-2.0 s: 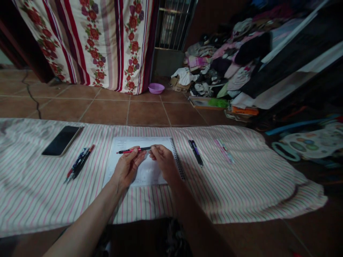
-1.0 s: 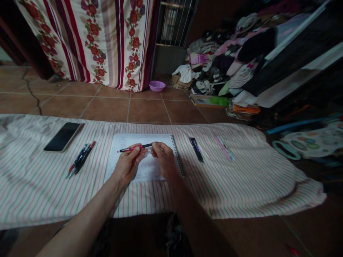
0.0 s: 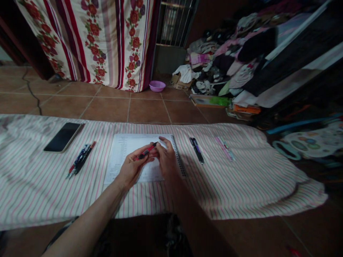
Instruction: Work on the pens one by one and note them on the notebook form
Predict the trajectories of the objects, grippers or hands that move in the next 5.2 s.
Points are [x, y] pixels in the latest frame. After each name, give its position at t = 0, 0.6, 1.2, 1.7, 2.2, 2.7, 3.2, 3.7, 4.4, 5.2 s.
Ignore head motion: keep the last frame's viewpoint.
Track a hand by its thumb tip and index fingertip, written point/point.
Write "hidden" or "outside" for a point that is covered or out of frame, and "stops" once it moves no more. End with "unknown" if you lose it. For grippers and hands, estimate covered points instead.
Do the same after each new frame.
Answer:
pink-red pen with black grip: [148, 150] [147, 156] [151, 149] [153, 150] [152, 150] [153, 151] [174, 141] [172, 141] [162, 146] [160, 151]
left hand: [151, 155]/[151, 145] [147, 158]/[148, 155] [140, 151]/[150, 149] [145, 160]/[154, 150] [147, 161]/[154, 151] [150, 165]/[155, 153] [149, 158]/[152, 153] [147, 164]/[152, 163] [146, 173]/[150, 173] [146, 181]/[148, 182]
right hand: [157, 143]/[159, 138] [154, 149]/[143, 145] [158, 147]/[153, 140] stops

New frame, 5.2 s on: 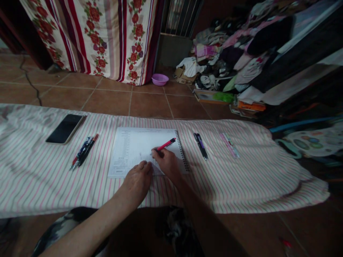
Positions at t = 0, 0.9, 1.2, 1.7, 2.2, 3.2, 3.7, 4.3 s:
pink-red pen with black grip: [164, 146] [163, 145] [169, 143] [177, 141] [206, 135] [200, 143] [200, 146] [195, 145]
left hand: [150, 175]/[152, 176] [150, 174]/[151, 178] [150, 173]/[152, 175] [152, 170]/[152, 173] [156, 177]/[157, 177] [159, 179]/[163, 177] stops
right hand: [153, 150]/[152, 153] [154, 151]/[153, 155] [158, 146]/[157, 152] [166, 143]/[163, 142] [196, 140]/[196, 135] [188, 145]/[188, 146] [186, 146]/[186, 147] [183, 147]/[183, 147]

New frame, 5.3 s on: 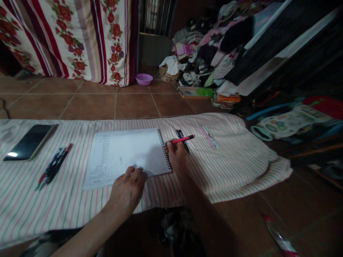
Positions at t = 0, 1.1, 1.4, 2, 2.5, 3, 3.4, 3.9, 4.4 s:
pink-red pen with black grip: [180, 141] [190, 138] [187, 140] [186, 141] stops
black pen with orange top: [61, 163] [61, 163] [61, 163] [61, 163] [61, 163] [61, 163] [61, 163] [59, 157] [69, 158]
left hand: [141, 181]/[146, 177] [140, 181]/[145, 177] [140, 181]/[145, 177] [141, 181]/[144, 179] [140, 181]/[141, 183] [108, 163]/[110, 164] [57, 165]/[62, 163] [61, 165]/[63, 163] [65, 163]/[66, 163]
right hand: [169, 142]/[169, 143] [191, 145]/[192, 144] [190, 146]/[190, 145] [189, 144]/[189, 143] [161, 140]/[161, 137] [142, 143]/[141, 140] [140, 144]/[139, 141] [137, 143]/[135, 142] [137, 143]/[135, 142]

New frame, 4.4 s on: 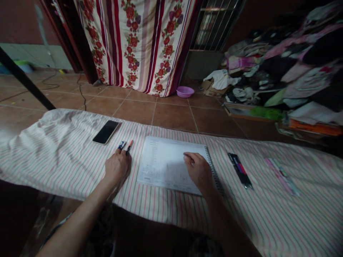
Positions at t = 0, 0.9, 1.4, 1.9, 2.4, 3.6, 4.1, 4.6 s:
black pen with orange top: [127, 152] [145, 148] [152, 147] [160, 152] [163, 152] [163, 149] [167, 158] [174, 168]
left hand: [127, 155]/[125, 155] [143, 152]/[143, 150] [158, 151]/[154, 147] [163, 153]/[162, 151] [167, 154]/[165, 150] [167, 152]/[167, 148] [171, 156]/[174, 156] [180, 167]/[185, 169]
right hand: [186, 157]/[183, 155] [187, 157]/[183, 154] [187, 158]/[182, 155] [184, 153]/[176, 154] [180, 156]/[177, 152] [179, 156]/[176, 155] [184, 155]/[178, 155] [188, 153]/[182, 159]

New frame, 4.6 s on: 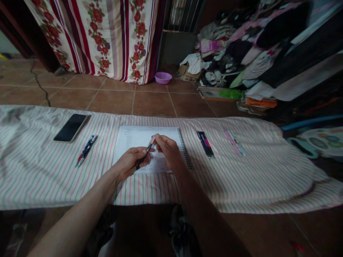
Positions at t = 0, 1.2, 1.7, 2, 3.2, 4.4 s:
left hand: [150, 150]/[155, 151] [150, 152]/[149, 152] [149, 151]/[149, 153] [147, 151]/[149, 156] [148, 150]/[147, 147] [147, 150]/[148, 153]

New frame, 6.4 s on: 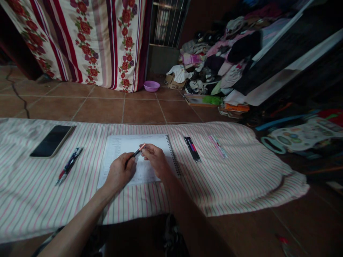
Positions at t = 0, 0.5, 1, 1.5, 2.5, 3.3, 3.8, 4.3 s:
left hand: [134, 158]/[136, 156] [133, 158]/[136, 157] [132, 157]/[136, 156] [129, 157]/[134, 153] [130, 157]/[135, 153] [136, 157]/[140, 159] [135, 156]/[139, 161] [135, 157]/[138, 163]
right hand: [142, 149]/[139, 148] [141, 148]/[138, 148] [140, 148]/[137, 146] [136, 155]/[129, 150] [134, 157]/[128, 150] [144, 143]/[142, 147] [143, 145]/[141, 149] [141, 145]/[139, 147]

